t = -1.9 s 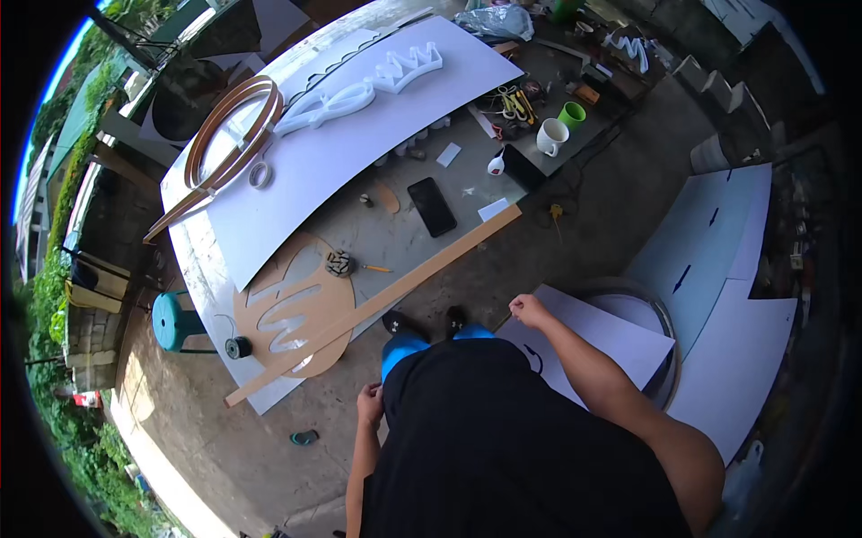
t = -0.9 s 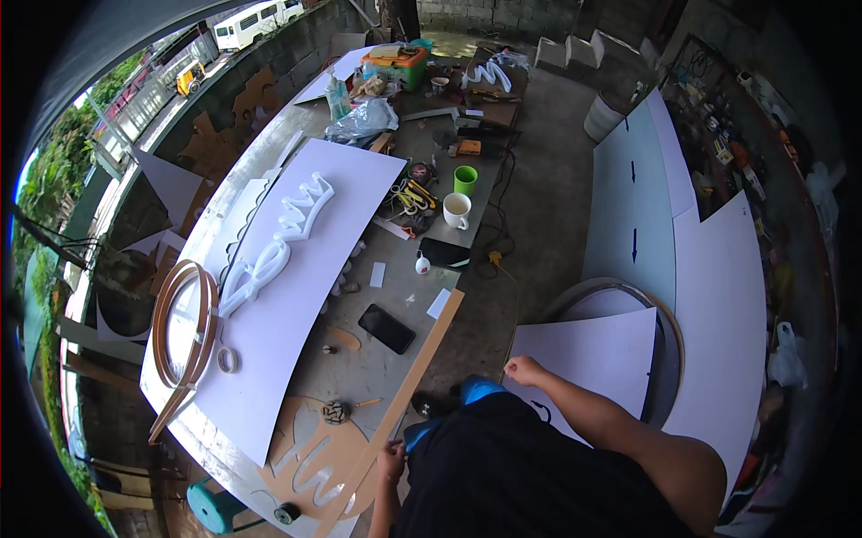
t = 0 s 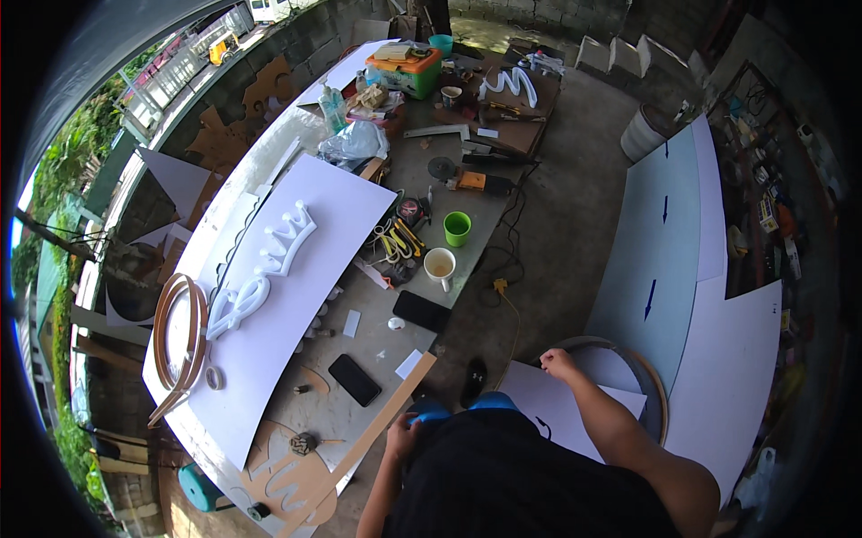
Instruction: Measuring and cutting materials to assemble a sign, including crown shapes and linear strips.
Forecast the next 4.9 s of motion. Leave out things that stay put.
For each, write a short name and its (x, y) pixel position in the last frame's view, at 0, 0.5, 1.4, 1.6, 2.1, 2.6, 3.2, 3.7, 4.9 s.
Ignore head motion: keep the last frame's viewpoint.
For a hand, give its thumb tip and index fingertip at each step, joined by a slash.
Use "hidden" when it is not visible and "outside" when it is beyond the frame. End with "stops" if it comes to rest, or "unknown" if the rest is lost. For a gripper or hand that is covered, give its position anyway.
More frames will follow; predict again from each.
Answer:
yellow and black utility knife: (506, 110) (506, 110) (506, 110) (506, 110) (503, 112) (449, 130) (441, 105) (425, 119) (362, 476)
metal try square: (444, 130) (444, 130) (444, 130) (444, 130) (444, 130) (437, 133) (425, 116) (398, 130) (358, 491)
left hand: (420, 420)/(415, 413) (413, 412)/(410, 410) (466, 449)/(465, 451) (477, 459)/(476, 458) (500, 451)/(498, 457) (501, 418)/(502, 422) (521, 412)/(519, 414) (429, 293)/(406, 297) (441, 478)/(409, 486)
right hand: (541, 358)/(540, 360) (536, 340)/(535, 341) (507, 126)/(506, 123) (507, 118)/(506, 113) (509, 120)/(506, 111) (459, 143)/(452, 133) (448, 117)/(446, 107) (426, 145)/(430, 135) (386, 479)/(383, 467)

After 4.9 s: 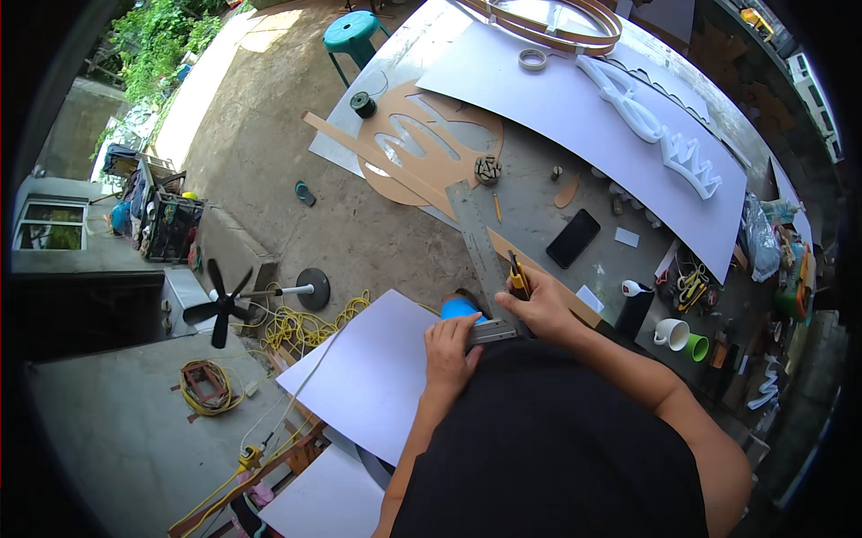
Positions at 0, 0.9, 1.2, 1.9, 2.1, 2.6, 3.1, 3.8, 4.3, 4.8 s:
yellow and black utility knife: (517, 280) (437, 248) (454, 212) (437, 247) (433, 253) (438, 241) (433, 242) (440, 255) (448, 262) (451, 257)
metal try square: (485, 266) (338, 187) (363, 173) (452, 196) (455, 198) (452, 196) (450, 201) (457, 210) (459, 213) (470, 213)
long brown paper-backed strip: (438, 198) (438, 198) (438, 198) (438, 198) (433, 210) (439, 218) (437, 221) (439, 228) (443, 234) (449, 234)
left hand: (484, 347)/(477, 315) (327, 230)/(317, 222) (343, 228)/(338, 208) (406, 215)/(422, 205) (409, 217)/(425, 205) (407, 219)/(419, 207) (402, 225)/(426, 211) (409, 238)/(438, 217) (415, 247)/(447, 224) (422, 241)/(447, 232)
right hand: (498, 297)/(512, 292) (421, 251)/(429, 250) (437, 212)/(445, 213) (429, 234)/(435, 242) (437, 237)/(435, 251) (431, 229)/(433, 238) (427, 231)/(430, 234) (436, 242)/(440, 245) (443, 250)/(446, 253) (445, 246)/(449, 247)

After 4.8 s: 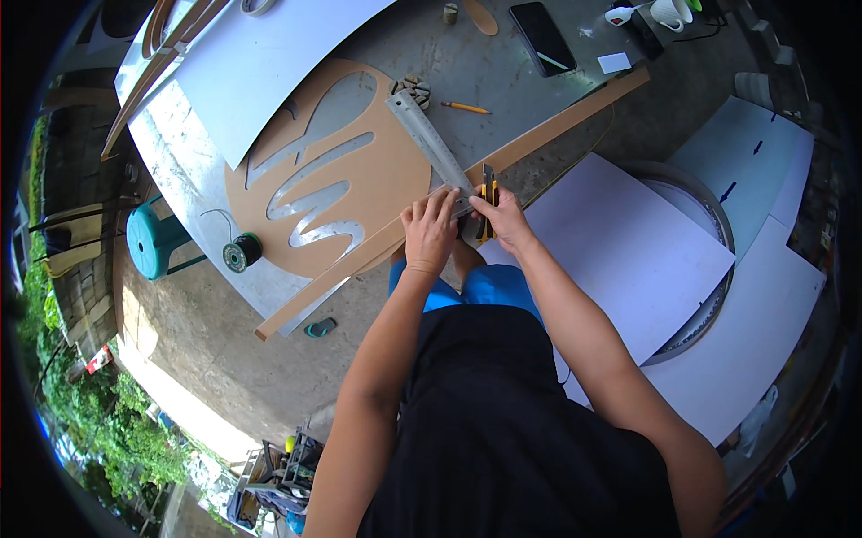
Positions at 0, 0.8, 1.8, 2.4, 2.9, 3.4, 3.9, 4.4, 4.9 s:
yellow and black utility knife: (488, 196) (462, 222) (455, 220) (435, 233) (437, 243) (434, 242) (442, 234) (436, 233) (425, 225)
metal try square: (438, 151) (398, 194) (393, 193) (375, 217) (382, 210) (383, 205) (384, 200) (384, 198) (383, 191)
long brown paper-backed strip: (454, 187) (433, 217) (406, 226) (400, 231) (399, 234) (401, 233) (404, 226) stops
left hand: (451, 225)/(456, 189) (428, 265)/(408, 219) (370, 264)/(354, 226) (362, 274)/(351, 254) (369, 280)/(356, 255) (398, 276)/(387, 236) (396, 269)/(402, 232) (397, 264)/(403, 226) (397, 258)/(404, 219)
right hand: (470, 198)/(473, 194) (439, 227)/(448, 226) (434, 225)/(442, 223) (414, 239)/(420, 237) (416, 246)/(419, 244) (413, 245)/(420, 243) (422, 236)/(430, 234) (433, 242)/(442, 230) (426, 237)/(436, 228)

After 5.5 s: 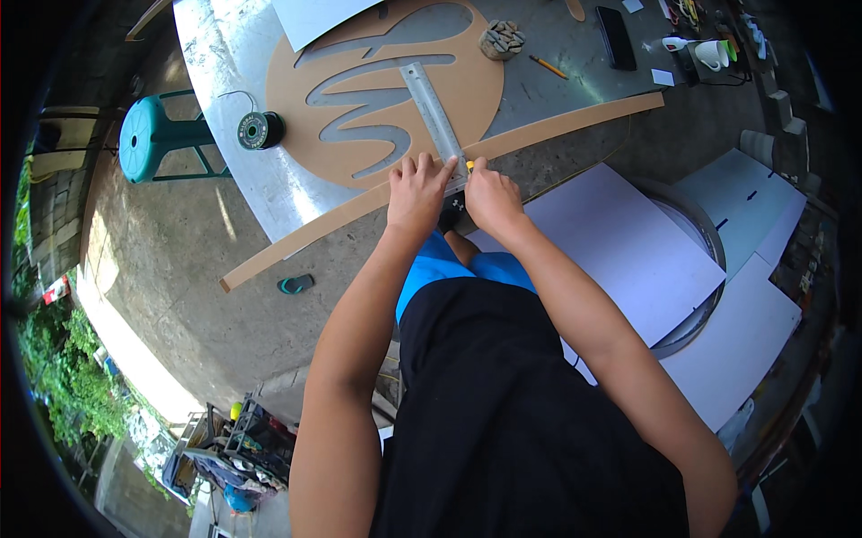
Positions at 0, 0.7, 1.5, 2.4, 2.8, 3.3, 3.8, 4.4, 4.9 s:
yellow and black utility knife: (470, 167) (474, 164) (481, 178) (472, 166) (472, 165) (496, 220) (472, 161) (484, 187) (473, 163)
right hand: (476, 182)/(482, 175) (475, 177)/(484, 176) (481, 197)/(492, 193) (474, 179)/(483, 173) (478, 181)/(483, 175) (491, 217)/(499, 214) (475, 172)/(482, 169) (483, 200)/(493, 198) (476, 174)/(483, 171)

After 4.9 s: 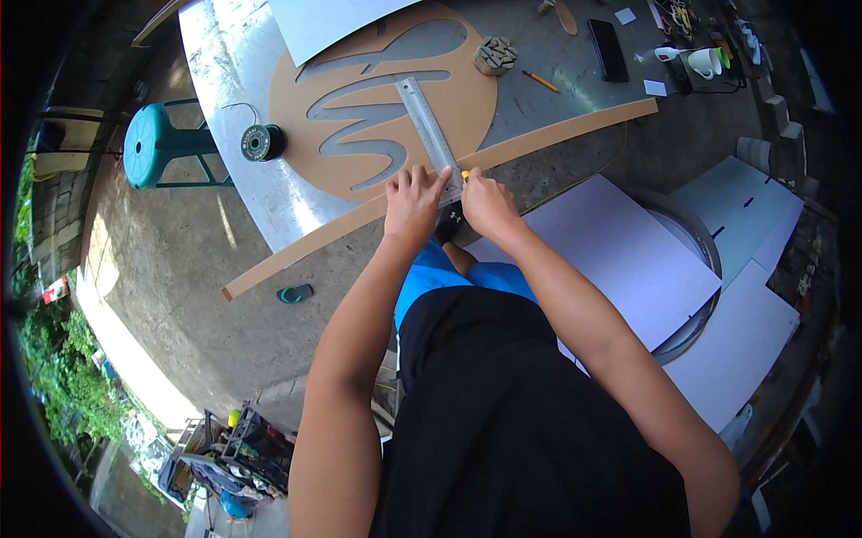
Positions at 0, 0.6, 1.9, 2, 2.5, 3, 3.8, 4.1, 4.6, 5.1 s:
yellow and black utility knife: (466, 176) (491, 218) (452, 108) stops
metal try square: (434, 137) (432, 142) (406, 148) (395, 131) (364, 91) stops
long brown paper-backed strip: (448, 169) (448, 169) (428, 206) (430, 216) (439, 208) (471, 220) (577, 294) (654, 259) (655, 258) (609, 159)
brown paper-backed strip offcut: hidden hidden hidden hidden hidden hidden (302, 302) (226, 261) (249, 34) (258, 55)
left hand: (428, 209)/(448, 169) (426, 206)/(446, 170) (383, 223)/(390, 195) (383, 213)/(390, 185) (411, 164)/(404, 169) (466, 197)/(451, 216) (438, 222)/(426, 249) (331, 168)/(327, 200) (395, 92)/(371, 104) (493, 131)/(487, 93)
right hand: (470, 188)/(477, 184) (489, 223)/(498, 220) (488, 205)/(476, 186) (489, 217)/(477, 198) (488, 220)/(477, 193) (475, 203)/(488, 208) (550, 275)/(543, 269) (652, 243)/(627, 244) (653, 242)/(635, 244) (635, 112)/(630, 129)

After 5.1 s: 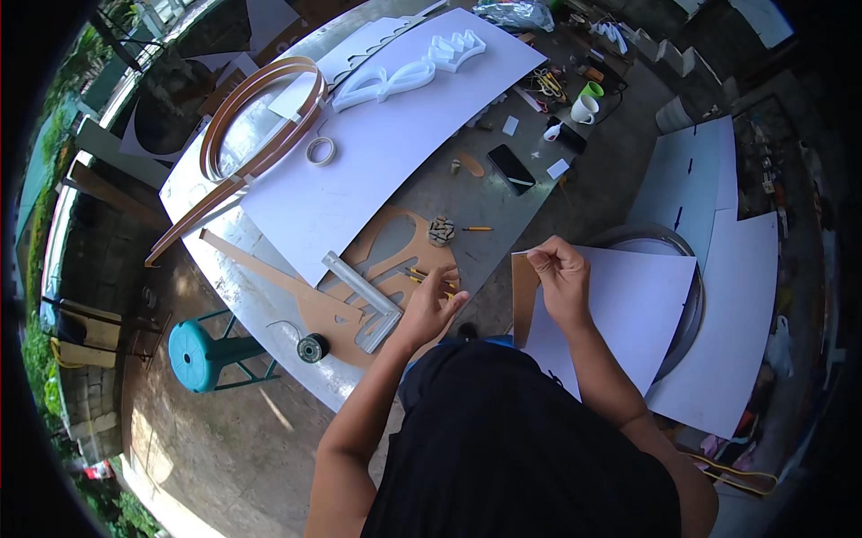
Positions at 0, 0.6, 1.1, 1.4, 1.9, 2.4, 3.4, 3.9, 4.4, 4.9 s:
long brown paper-backed strip: (524, 293) (502, 236) (549, 231) (552, 239) (544, 246) (536, 245) (539, 248) (537, 254) (541, 264) (544, 252)
left hand: (463, 293)/(449, 268) (499, 216)/(507, 209) (528, 199)/(503, 173) (526, 213)/(508, 191) (467, 344)/(466, 350) (459, 355)/(460, 348) (462, 356)/(460, 352) (478, 293)/(465, 280) (511, 269)/(498, 252) (391, 309)/(366, 312)
right hand: (530, 252)/(533, 260) (526, 289)/(534, 246) (573, 282)/(573, 262) (582, 284)/(579, 266) (585, 274)/(583, 258) (579, 271)/(577, 257) (581, 274)/(578, 259) (579, 282)/(577, 267) (581, 288)/(577, 272) (584, 280)/(583, 265)

